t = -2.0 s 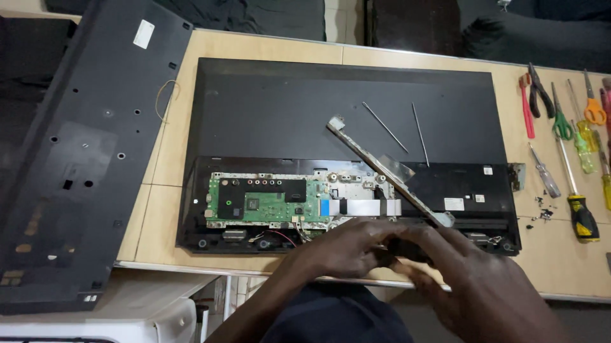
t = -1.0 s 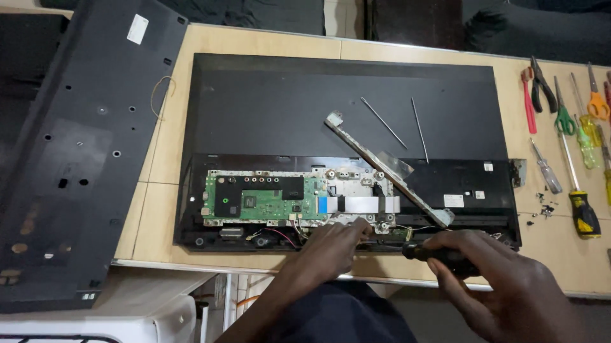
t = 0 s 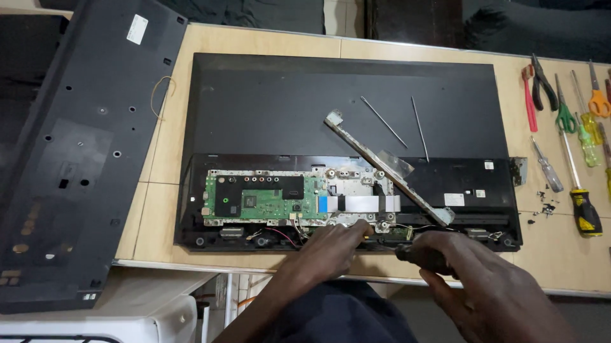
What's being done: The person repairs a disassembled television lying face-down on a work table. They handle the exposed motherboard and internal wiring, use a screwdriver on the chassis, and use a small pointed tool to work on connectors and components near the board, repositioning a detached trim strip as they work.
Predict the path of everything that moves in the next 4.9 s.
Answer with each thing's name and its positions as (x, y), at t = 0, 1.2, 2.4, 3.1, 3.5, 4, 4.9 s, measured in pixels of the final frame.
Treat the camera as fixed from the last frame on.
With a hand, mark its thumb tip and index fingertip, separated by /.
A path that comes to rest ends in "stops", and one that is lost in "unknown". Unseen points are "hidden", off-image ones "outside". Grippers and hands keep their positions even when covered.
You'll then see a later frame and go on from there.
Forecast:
black-handled screwdriver: (415, 254) (419, 244) (513, 232) (455, 158) (443, 160) (449, 159) (449, 159)
left hand: (344, 255)/(367, 236) (329, 277)/(350, 270) (343, 208)/(355, 214) (301, 138)/(305, 136) (313, 153)/(299, 101) (302, 260)/(307, 254) (341, 253)/(345, 255)
right hand: (427, 280)/(416, 255) (422, 266)/(444, 228) (562, 248)/(583, 219) (460, 186)/(485, 186) (446, 194)/(459, 187) (360, 251)/(355, 240) (358, 265)/(340, 242)

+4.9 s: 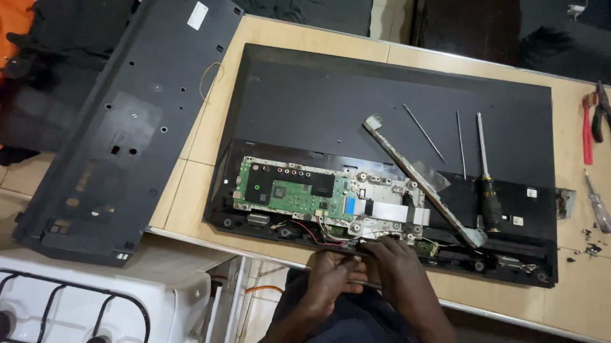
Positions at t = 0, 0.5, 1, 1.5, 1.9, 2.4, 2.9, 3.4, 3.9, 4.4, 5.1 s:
thin metal rod: (424, 133) (424, 133) (424, 133) (424, 133) (424, 133) (424, 133) (424, 133) (424, 129) (539, 222) outside (429, 296)
left hand: (360, 258)/(363, 261) (358, 257)/(366, 263) (351, 256)/(364, 264) (366, 261)/(367, 263) (356, 258)/(366, 263) (356, 259)/(366, 265) (354, 259)/(365, 264) (355, 258)/(367, 263) (380, 271)/(373, 276) (368, 266)/(391, 255) (388, 261)/(396, 252)
right hand: (377, 273)/(361, 247) (405, 284)/(397, 277) (403, 266)/(394, 272) (393, 274)/(385, 277) (414, 271)/(405, 276) (427, 265)/(413, 269) (441, 273)/(431, 279) (443, 148)/(448, 155) (538, 217)/(548, 227) (438, 318)/(442, 324) (418, 278)/(426, 278)

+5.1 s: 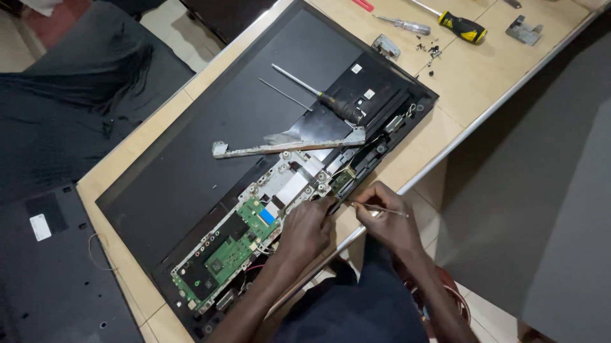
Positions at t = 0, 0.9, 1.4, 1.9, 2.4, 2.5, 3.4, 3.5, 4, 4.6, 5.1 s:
thin metal rod: (378, 209) (367, 197) (417, 163) (411, 162) (375, 199) (375, 200) (350, 233) (345, 233) (345, 242) (332, 246) (340, 255)
left hand: (330, 220)/(332, 207) (332, 220)/(336, 204) (330, 220)/(335, 204) (331, 220)/(334, 200) (309, 248)/(316, 236) (322, 266)/(327, 259) (303, 251)/(316, 248) (306, 249)/(318, 245) (307, 250)/(316, 244) (284, 269)/(298, 263) (281, 274)/(296, 267)
right hand: (356, 208)/(360, 202) (353, 205)/(355, 199) (392, 168)/(393, 168) (386, 171)/(387, 166) (356, 206)/(361, 209) (354, 207)/(359, 209) (324, 234)/(325, 237) (323, 235)/(324, 240) (318, 243)/(319, 245) (310, 249)/(312, 255) (311, 254)/(315, 257)

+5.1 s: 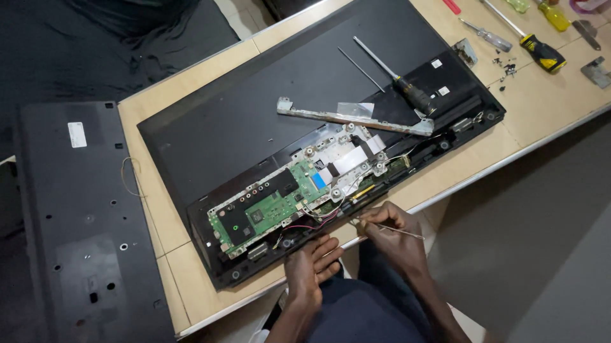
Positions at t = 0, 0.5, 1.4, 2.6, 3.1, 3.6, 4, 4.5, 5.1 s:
thin metal rod: (393, 230) (385, 234) (383, 237) (335, 257) (329, 272) (355, 245) (389, 233) (399, 200) (400, 197)
left hand: (318, 238)/(330, 236) (319, 238)/(330, 236) (319, 241)/(331, 237) (298, 254)/(302, 251) (299, 253)/(301, 253) (301, 254)/(302, 249) (299, 252)/(302, 247) (302, 253)/(302, 251) (345, 257)/(344, 253)
right hand: (364, 222)/(368, 226) (358, 224)/(359, 226) (358, 225)/(360, 228) (321, 248)/(324, 252) (308, 261)/(310, 264) (342, 234)/(341, 237) (387, 228)/(388, 230) (363, 213)/(365, 216) (369, 212)/(373, 222)

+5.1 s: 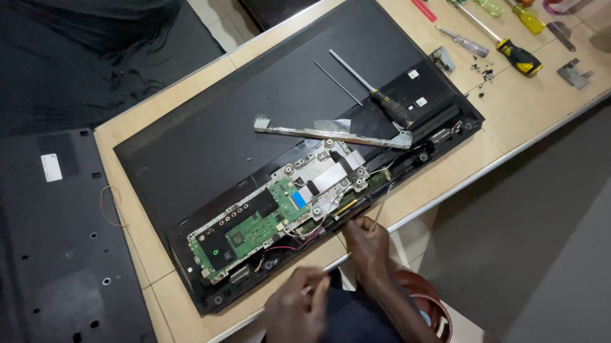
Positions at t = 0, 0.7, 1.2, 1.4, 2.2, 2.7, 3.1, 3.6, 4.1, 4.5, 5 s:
thin metal rod: (379, 212) (448, 204) (467, 171) (457, 173) (469, 173) (476, 163) (473, 165) (476, 167) (456, 187) (437, 199) (438, 185)
left hand: (324, 278)/(323, 274) (362, 216)/(357, 214) (353, 216)/(359, 218) (358, 218)/(356, 221) (363, 219)/(356, 218) (361, 218)/(363, 207) (407, 229)/(419, 189) (416, 211)/(423, 175) (430, 213)/(423, 209) (419, 222)/(414, 225) (428, 218)/(418, 213)
right hand: (349, 228)/(354, 239) (464, 193)/(443, 198) (447, 168)/(436, 167) (445, 174)/(434, 168) (449, 167)/(437, 172) (453, 164)/(441, 168) (449, 164)/(440, 167) (450, 162)/(441, 167) (437, 181)/(440, 181) (415, 192)/(423, 194) (411, 195)/(422, 189)

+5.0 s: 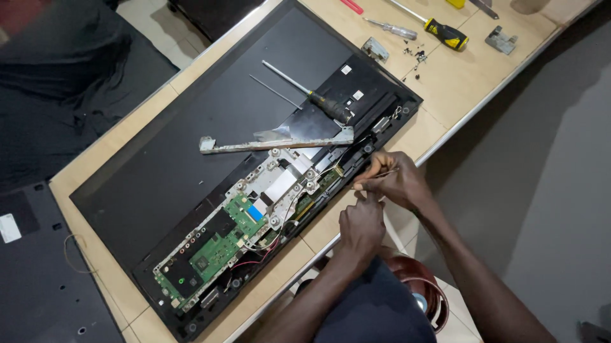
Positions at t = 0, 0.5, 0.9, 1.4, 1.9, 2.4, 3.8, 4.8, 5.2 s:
thin metal rod: (377, 176) (371, 182) (359, 191) (369, 185) (373, 186) (361, 203) (343, 181) (323, 184) (325, 188)
left hand: (382, 208)/(373, 205) (339, 229)/(333, 212) (315, 226)/(317, 214) (315, 225)/(316, 217) (314, 221)/(314, 218) (315, 221)/(314, 218) (314, 253)/(317, 250) (306, 251)/(318, 248) (317, 245)/(326, 240)
right hand: (354, 191)/(364, 183) (354, 189)/(367, 191) (356, 201)/(360, 198) (361, 193)/(367, 184) (362, 194)/(368, 190) (351, 208)/(355, 205) (331, 191)/(343, 187) (319, 196)/(326, 192) (322, 201)/(330, 193)

